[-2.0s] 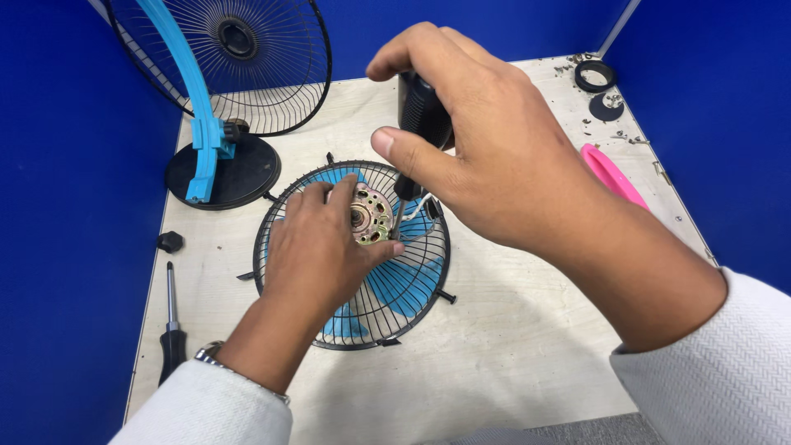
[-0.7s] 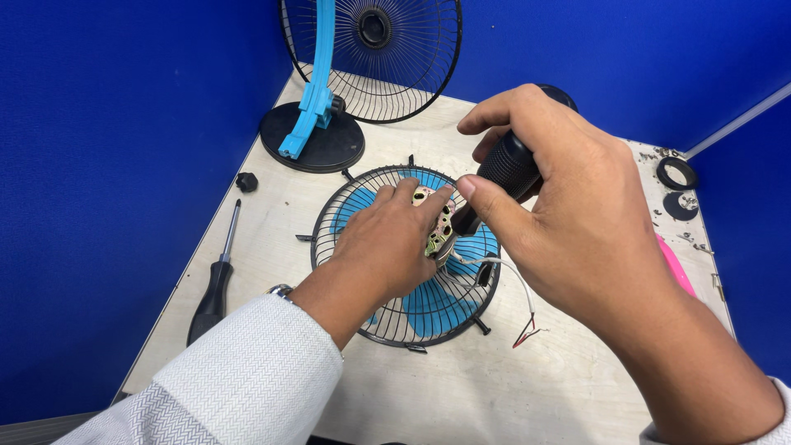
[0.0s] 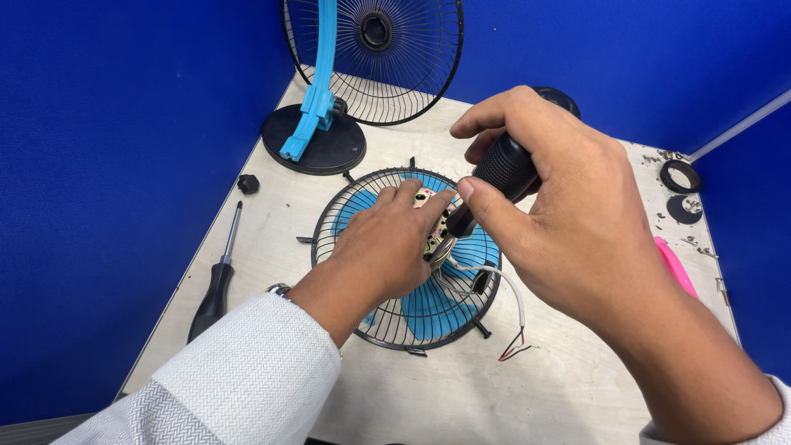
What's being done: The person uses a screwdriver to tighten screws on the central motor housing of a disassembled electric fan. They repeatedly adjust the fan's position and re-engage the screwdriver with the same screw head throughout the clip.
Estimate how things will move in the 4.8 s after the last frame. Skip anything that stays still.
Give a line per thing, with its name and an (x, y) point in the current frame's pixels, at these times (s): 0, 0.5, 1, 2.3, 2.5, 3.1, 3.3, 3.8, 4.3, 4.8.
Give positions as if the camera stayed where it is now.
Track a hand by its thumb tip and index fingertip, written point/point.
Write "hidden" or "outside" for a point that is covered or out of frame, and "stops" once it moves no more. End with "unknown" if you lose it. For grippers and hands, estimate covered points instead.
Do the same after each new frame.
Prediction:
black-handled screwdriver: (497, 179) (504, 172) (627, 157) (576, 178) (577, 178) (586, 172) (579, 173) (551, 213) (588, 173) (584, 185)
left hand: (422, 273)/(450, 192) (427, 276)/(451, 190) (414, 276)/(459, 198) (419, 277)/(473, 211) stops
right hand: (467, 187)/(468, 134) (483, 189)/(478, 81) (628, 149)/(671, 70) (560, 172)/(590, 89) (560, 172)/(590, 92) (568, 166)/(598, 83) (561, 168)/(586, 85) (536, 213)/(539, 126) (577, 168)/(596, 96) (559, 179)/(581, 107)

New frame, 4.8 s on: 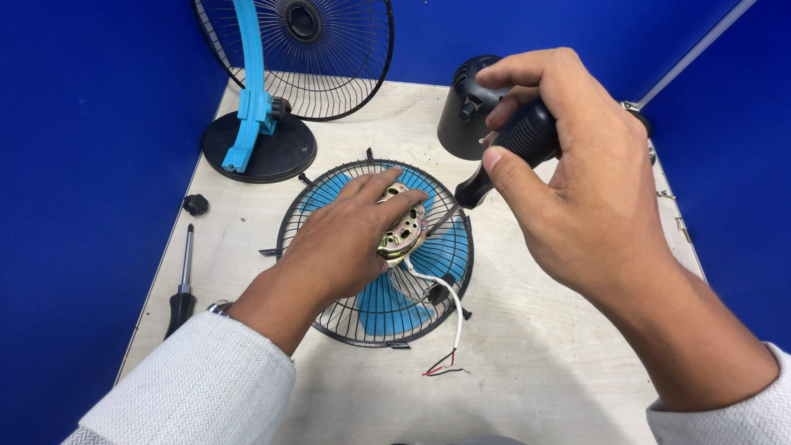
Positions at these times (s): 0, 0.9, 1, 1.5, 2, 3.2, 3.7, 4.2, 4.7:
black-handled screwdriver: (509, 151) (492, 159) (495, 150) (496, 152) (497, 150) (475, 166) (464, 155) (460, 167) (446, 161)
fan motor with grille and blue blades: (391, 237) (392, 239) (392, 239) (393, 238) (394, 237) (373, 246) (373, 246) stops
right hand: (486, 149)/(489, 71) (477, 172)/(452, 104) (481, 168)/(466, 99) (473, 168)/(461, 105) (475, 165)/(466, 111) (467, 97)/(448, 100) (483, 86)/(481, 62) (472, 109)/(478, 105) (445, 106)/(461, 75)

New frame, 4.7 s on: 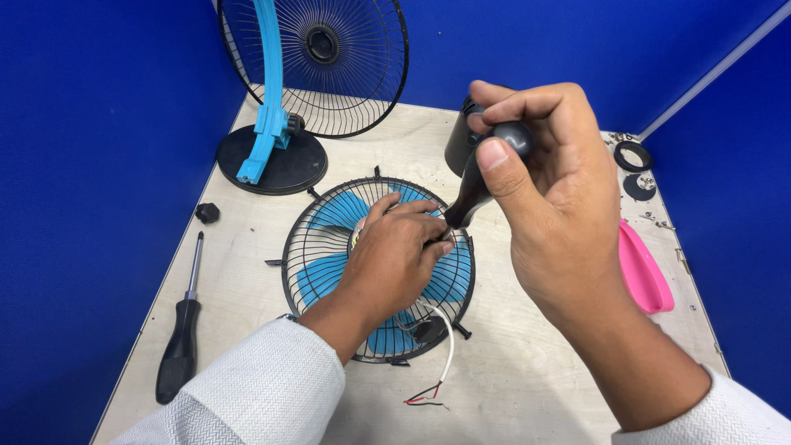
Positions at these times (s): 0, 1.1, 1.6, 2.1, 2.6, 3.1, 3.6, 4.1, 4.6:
black-handled screwdriver: (476, 185) (475, 189) (474, 194) (467, 191) (474, 191) (461, 187) (466, 183) (469, 184) (454, 187)
left hand: (451, 247)/(449, 243) (452, 248)/(444, 250) (458, 248)/(446, 252) (454, 250)/(442, 258) (458, 251)/(442, 250) (454, 246)/(446, 245) (453, 246)/(452, 244) (453, 247)/(448, 241) (456, 247)/(448, 238)
right hand: (481, 139)/(493, 112) (472, 154)/(471, 113) (477, 171)/(466, 126) (491, 168)/(466, 135) (492, 161)/(493, 129) (472, 161)/(512, 129) (499, 155)/(491, 118) (499, 140)/(501, 107) (470, 149)/(459, 113)

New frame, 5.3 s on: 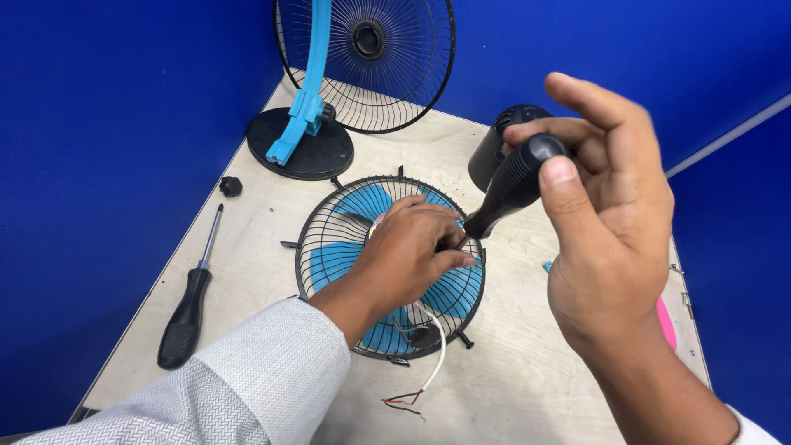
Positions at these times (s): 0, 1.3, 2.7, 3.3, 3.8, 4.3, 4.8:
black-handled screwdriver: (507, 192) (491, 191) (495, 203) (505, 197) (507, 198) (505, 194) (509, 188)
left hand: (466, 265)/(446, 267) (470, 259)/(462, 250) (465, 269)/(457, 267) (469, 269)/(464, 253) (467, 275)/(460, 265) (470, 264)/(462, 252) (466, 257)/(465, 250)
right hand: (549, 160)/(542, 111) (537, 141)/(519, 117) (562, 137)/(515, 116) (569, 140)/(537, 119) (528, 156)/(548, 127) (548, 146)/(562, 120) (578, 146)/(554, 115)

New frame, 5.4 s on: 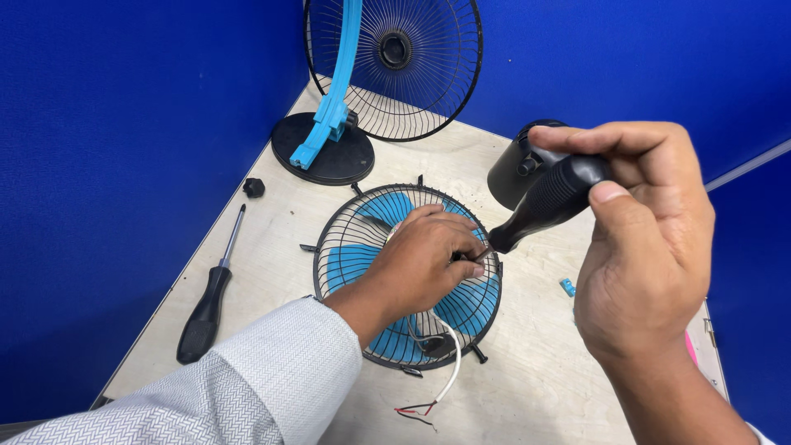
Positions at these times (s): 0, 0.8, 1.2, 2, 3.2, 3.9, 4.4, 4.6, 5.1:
black-handled screwdriver: (540, 206) (536, 206) (546, 226) (547, 226) (531, 210) (543, 220) (524, 211) (524, 208) (547, 221)
fan motor with grille and blue blades: (414, 267) (416, 268) (429, 276) (426, 277) stops
left hand: (486, 274)/(481, 267) (482, 269)/(473, 261) (479, 270)/(478, 258) (467, 262)/(472, 255) (477, 274)/(480, 263) (477, 277)/(483, 268) (480, 284)/(464, 271) (484, 275)/(482, 269) (480, 281)/(478, 272)
right hand: (598, 183)/(593, 144) (590, 166)/(557, 139) (573, 193)/(584, 165) (582, 195)/(587, 163) (565, 184)/(548, 146) (566, 194)/(567, 120) (539, 187)/(580, 144) (575, 190)/(575, 142) (567, 197)/(585, 144)

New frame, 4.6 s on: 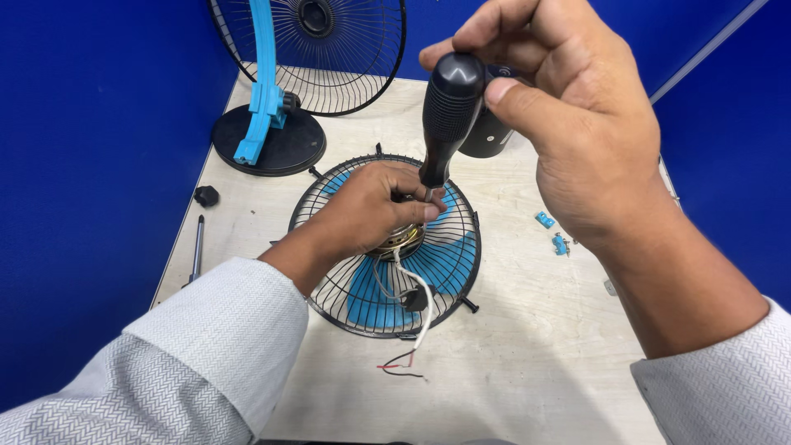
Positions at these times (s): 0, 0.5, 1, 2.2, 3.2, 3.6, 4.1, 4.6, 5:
black-handled screwdriver: (446, 124) (463, 127) (386, 98) (307, 125) (274, 128) (284, 125) (309, 119) (369, 130) (362, 126)
fan motor with grille and blue blades: (393, 239) (397, 237) (402, 231) (411, 222) (410, 225) (401, 224) (403, 227) (395, 231) (384, 233)
left hand: (449, 214)/(447, 208) (448, 222)/(445, 213) (445, 188)/(440, 183) (401, 180)/(408, 186) (350, 175)/(364, 179) (358, 176)/(368, 182) (368, 188)/(369, 197) (376, 196)/(370, 207) (382, 214)/(367, 197)
right hand: (491, 89)/(476, 36) (473, 93)/(477, 30) (483, 168)/(478, 149) (453, 219)/(455, 218) (422, 229)/(440, 181) (409, 232)/(420, 174) (400, 247)/(409, 183) (361, 178)/(380, 112) (329, 145)/(340, 53)

